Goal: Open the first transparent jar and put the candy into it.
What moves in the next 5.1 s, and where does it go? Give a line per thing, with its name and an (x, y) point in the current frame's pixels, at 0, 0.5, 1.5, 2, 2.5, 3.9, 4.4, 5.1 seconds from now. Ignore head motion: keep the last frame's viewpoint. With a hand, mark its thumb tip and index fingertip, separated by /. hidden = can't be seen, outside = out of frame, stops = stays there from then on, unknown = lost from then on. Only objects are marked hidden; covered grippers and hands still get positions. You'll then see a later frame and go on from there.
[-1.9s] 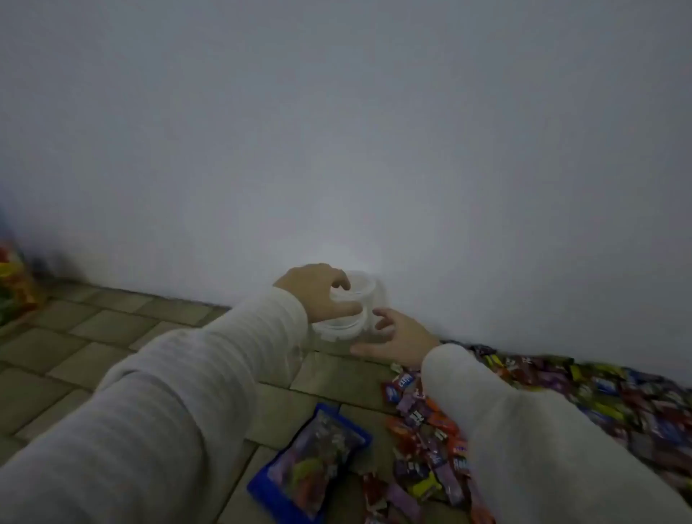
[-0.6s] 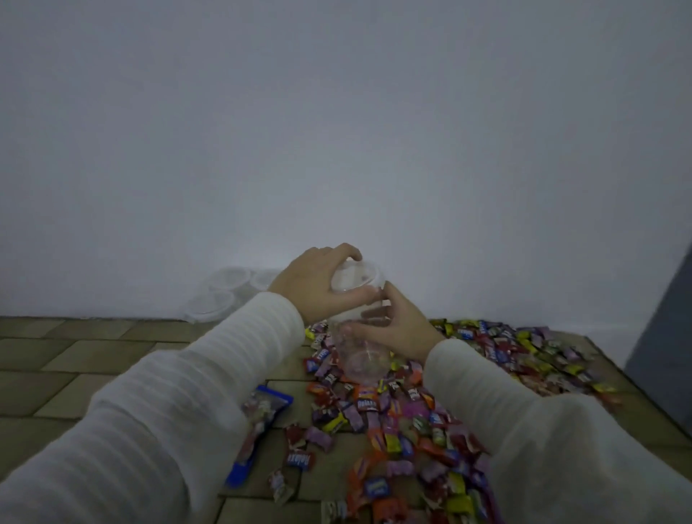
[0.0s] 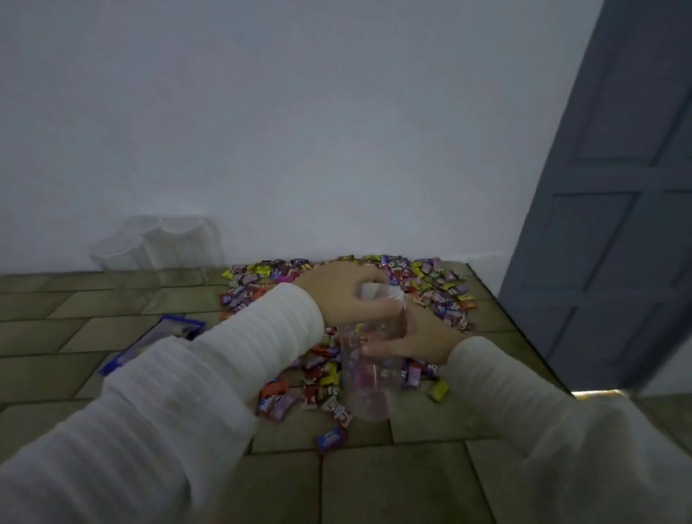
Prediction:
transparent plastic jar: (373, 362) (403, 392) (403, 385) (407, 392) (400, 378) (400, 381) (398, 365) (394, 369)
round clear lid with white rim: (377, 296) (402, 343) (399, 331) (398, 332) (398, 333) (400, 332) (338, 307) (263, 422)
left hand: (403, 301)/(393, 284) (431, 369)/(420, 322) (414, 373)/(412, 328) unknown
right hand: (362, 346)/(354, 298) (391, 400)/(381, 351) (391, 387)/(386, 337) (392, 385)/(395, 342) (388, 390)/(390, 350) (392, 392)/(391, 354) (392, 394)/(394, 343) (388, 406)/(389, 346)

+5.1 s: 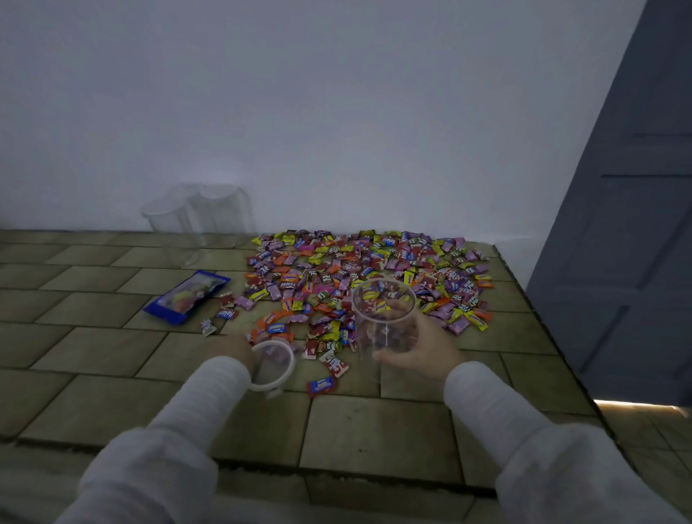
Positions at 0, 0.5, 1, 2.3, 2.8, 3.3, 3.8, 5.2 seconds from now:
round clear lid with white rim: (268, 365) (263, 380) (258, 376) stops
handful of wrapped candies: hidden hidden hidden (325, 303) (322, 275) (328, 246) (345, 256) (368, 348)
handful of wrapped candies: hidden hidden hidden (405, 309) (415, 278) (427, 232) (406, 238) (392, 236)
left hand: (252, 356)/(245, 362) (244, 373)/(232, 370) (338, 361)/(339, 329) (331, 321)/(339, 301) (330, 273)/(323, 261) (342, 242)/(334, 225) (359, 254)/(353, 235) (333, 269)/(380, 284)
right hand: (372, 357)/(383, 306) (367, 359)/(377, 310) (419, 349)/(399, 316) (402, 329)/(393, 308) (413, 271)/(407, 279) (432, 218)/(411, 230) (417, 227)/(406, 226) (400, 226)/(383, 230)

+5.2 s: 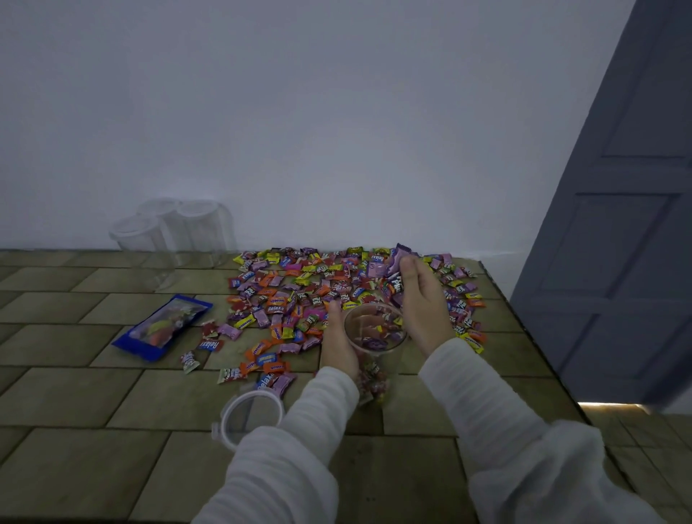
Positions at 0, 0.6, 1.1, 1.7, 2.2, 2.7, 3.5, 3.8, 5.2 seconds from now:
handful of wrapped candies: (397, 268) (392, 303) (395, 305) (380, 293) hidden hidden hidden hidden hidden
handful of wrapped candies: hidden hidden hidden hidden hidden hidden hidden (456, 314) (432, 291)
handful of wrapped candies: hidden hidden hidden hidden hidden hidden hidden (475, 285) (437, 272)
left hand: (331, 299)/(379, 312) (335, 296)/(377, 312) (334, 299)/(377, 312) (336, 300)/(377, 312) (337, 300)/(377, 312) (340, 291)/(367, 302) (486, 345)/(475, 324) (494, 337)/(482, 309) (449, 298)/(446, 286)
right hand: (405, 257)/(386, 260) (369, 301)/(372, 299) (376, 303)/(359, 295) (372, 284)/(354, 280) (379, 312)/(363, 285) (393, 300)/(383, 275) (497, 307)/(485, 298) (482, 294)/(473, 285) (430, 268)/(438, 281)

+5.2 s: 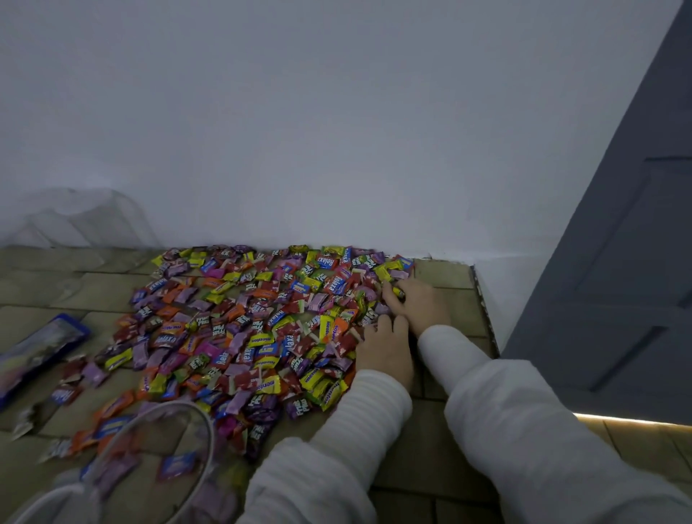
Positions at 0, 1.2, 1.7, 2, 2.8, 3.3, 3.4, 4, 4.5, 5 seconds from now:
handful of wrapped candies: (378, 321) (335, 342) (294, 359) (155, 365) (109, 381) (113, 399) (115, 402) hidden hidden hidden
handful of wrapped candies: (396, 290) (388, 327) (378, 340) (312, 339) (228, 359) (205, 364) (206, 364) (199, 368) (207, 358) (189, 386)
left hand: (399, 336)/(400, 315) (356, 356)/(357, 350) (303, 355)/(305, 356) (151, 351)/(154, 355) (111, 367)/(123, 368) (136, 378)/(95, 436) (145, 383)/(80, 436) (70, 387)/(130, 396) (120, 381)/(207, 404) (138, 381)/(210, 381)
right hand: (385, 283)/(396, 302) (409, 296)/(409, 342) (409, 296)/(380, 344) (322, 292)/(315, 319) (231, 313)/(237, 337) (235, 309)/(219, 379) (239, 311)/(224, 382) (221, 312)/(213, 371) (225, 298)/(225, 366) (131, 353)/(173, 384)

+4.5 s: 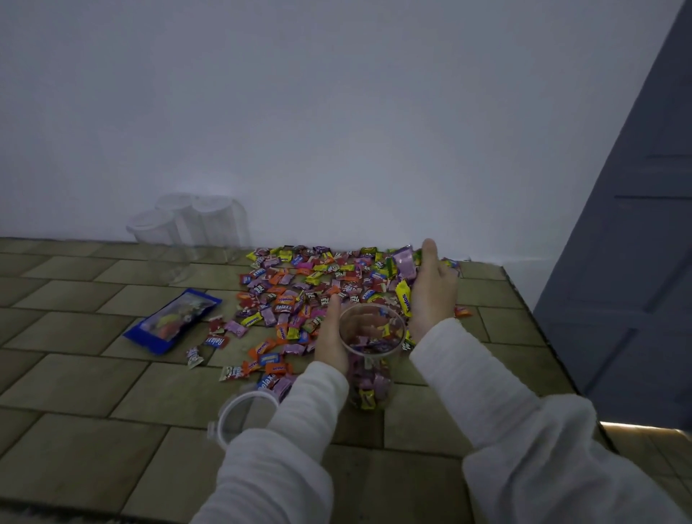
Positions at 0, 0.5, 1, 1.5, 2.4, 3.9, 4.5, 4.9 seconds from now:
handful of wrapped candies: (405, 274) (405, 285) (388, 284) (392, 290) (396, 298) hidden hidden hidden
left hand: (338, 294)/(381, 316) (356, 291)/(375, 307) (344, 293)/(375, 310) (346, 298)/(380, 314) (346, 296)/(377, 310) (447, 347)/(424, 321) (432, 343)/(426, 324) (428, 335)/(423, 316)
right hand: (426, 237)/(417, 279) (379, 262)/(386, 289) (360, 259)/(381, 292) (382, 244)/(383, 288) (369, 284)/(376, 312) (431, 320)/(435, 299) (429, 312)/(444, 321) (442, 301)/(449, 313)

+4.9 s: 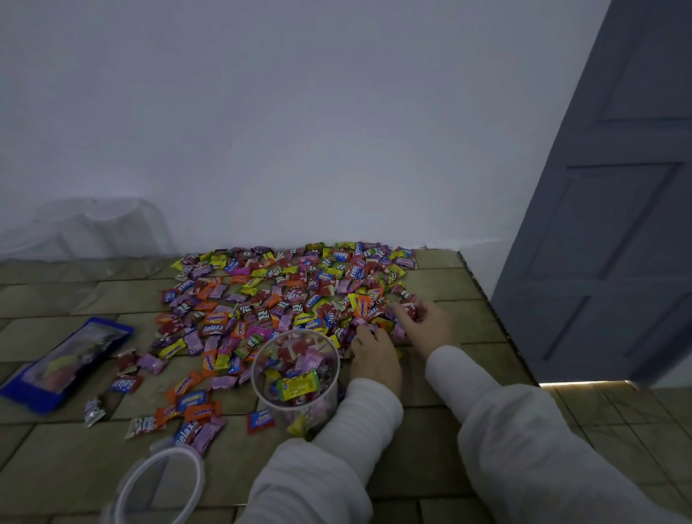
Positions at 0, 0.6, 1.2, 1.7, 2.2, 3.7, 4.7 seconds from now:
handful of wrapped candies: (368, 331) (372, 316) (318, 280) (247, 293) (258, 306) hidden hidden
handful of wrapped candies: (410, 312) (429, 300) (407, 263) (354, 271) (350, 281) (325, 286) (313, 313)
left hand: (379, 347)/(373, 324) (383, 332)/(388, 310) (308, 297)/(328, 259) (250, 294)/(259, 277) (265, 303)/(279, 302) (247, 322)/(313, 339) (258, 323)/(307, 336)
right hand: (394, 304)/(403, 315) (405, 289)/(418, 297) (375, 251)/(383, 255) (325, 250)/(333, 259) (324, 259)/(334, 268) (293, 262)/(310, 261) (288, 299)/(283, 310)

